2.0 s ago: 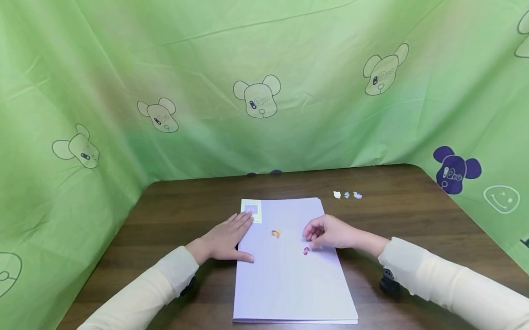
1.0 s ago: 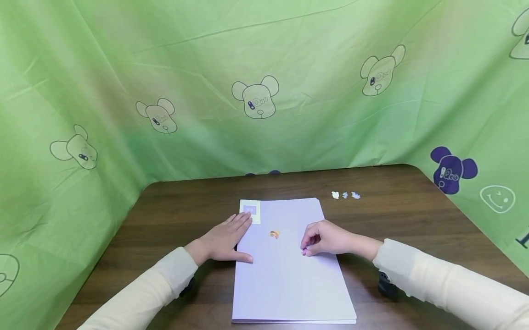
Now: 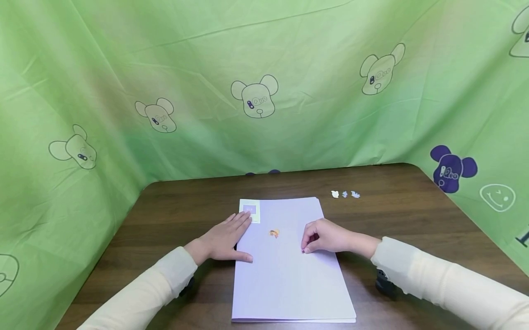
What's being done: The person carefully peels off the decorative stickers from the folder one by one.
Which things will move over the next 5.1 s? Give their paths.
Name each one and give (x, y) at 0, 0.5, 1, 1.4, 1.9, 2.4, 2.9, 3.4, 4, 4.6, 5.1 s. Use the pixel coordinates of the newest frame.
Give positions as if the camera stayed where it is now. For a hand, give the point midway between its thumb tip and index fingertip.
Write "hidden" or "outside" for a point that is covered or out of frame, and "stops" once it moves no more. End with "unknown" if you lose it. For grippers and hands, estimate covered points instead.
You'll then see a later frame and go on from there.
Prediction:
small pink sticker: (303, 250) (302, 241) (303, 225) (295, 264) (295, 264) (295, 264) (296, 263) (295, 264) (294, 257) (299, 237) (316, 218)
right hand: (318, 251) (317, 242) (319, 228) (324, 226) (318, 235) (311, 258) (308, 266) (308, 267) (308, 259) (314, 241) (331, 220)

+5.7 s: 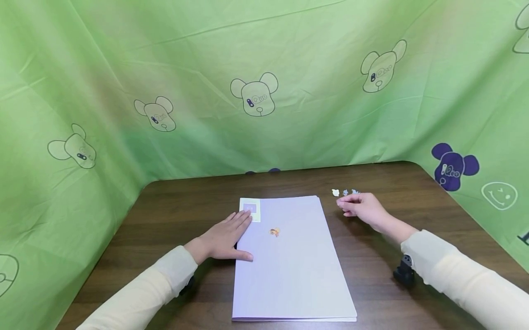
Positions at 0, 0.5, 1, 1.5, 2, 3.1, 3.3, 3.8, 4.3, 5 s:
small pink sticker: (338, 200) (359, 191) (371, 188) (370, 190) stops
right hand: (352, 203) (373, 192) (385, 189) (384, 190) (382, 192) (382, 189) (377, 186) (348, 191) (316, 205) (291, 224)

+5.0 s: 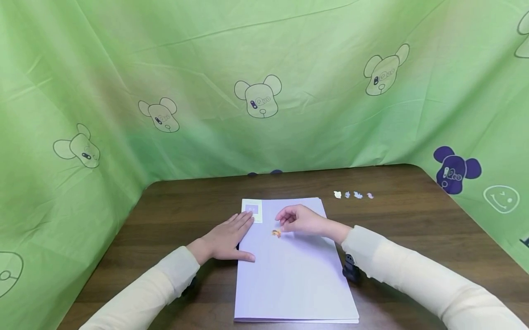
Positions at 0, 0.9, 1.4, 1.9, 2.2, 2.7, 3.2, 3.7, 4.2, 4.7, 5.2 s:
orange sticker: (277, 233) (277, 234) (276, 232) (275, 225) (276, 223) (281, 222) (293, 215) (310, 206) (330, 197) (352, 192) (373, 189)
right hand: (293, 226) (290, 237) (290, 235) (289, 229) (290, 224) (294, 222) (305, 214) (322, 206) (342, 198) (364, 192) (384, 188)

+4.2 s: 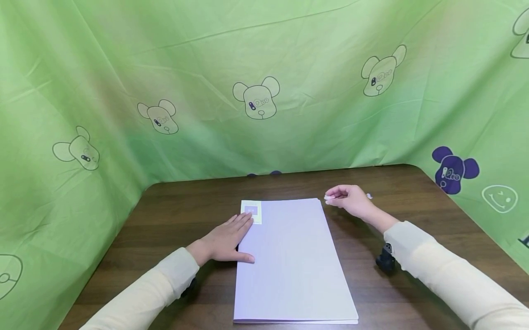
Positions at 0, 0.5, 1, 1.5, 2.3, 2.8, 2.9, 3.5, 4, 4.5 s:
orange sticker: (329, 197) (351, 192) (372, 190) (381, 191) (380, 196) stops
right hand: (341, 198) (363, 192) (383, 188) (390, 190) (392, 196) (393, 195) (394, 195) (386, 189) (356, 195) (321, 213)

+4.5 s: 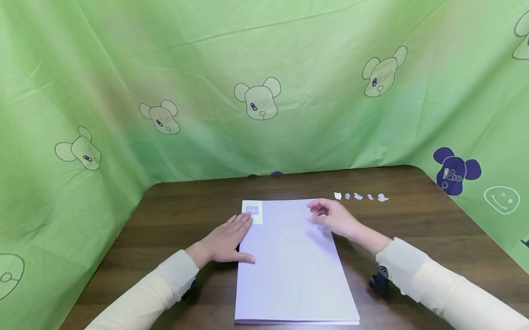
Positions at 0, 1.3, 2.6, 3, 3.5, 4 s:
lavender folder: (290, 258) (290, 258) (289, 255) (292, 252) (298, 247) (305, 242)
left hand: (268, 238) (263, 237) (259, 220) (264, 215) (275, 207) (292, 202)
right hand: (322, 213) (292, 248) (291, 234) (286, 227) (292, 202) (294, 186)

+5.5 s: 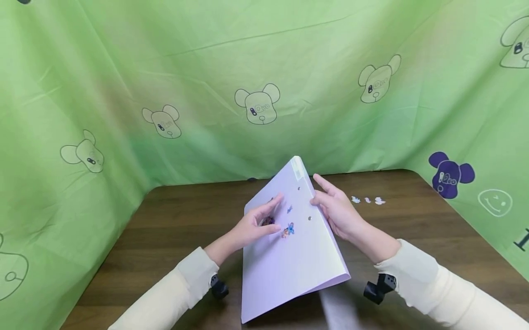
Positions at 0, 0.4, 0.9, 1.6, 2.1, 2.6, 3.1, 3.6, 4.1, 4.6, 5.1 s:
left hand: (295, 211) (276, 225) (259, 223) (258, 226) (256, 226) (256, 229) (255, 230) (255, 231) (255, 231) (263, 231) (270, 237)
right hand: (328, 187) (334, 195) (340, 199) (341, 214) (338, 222) (337, 225) (336, 228) (336, 228) (338, 222) (325, 218) (311, 218)

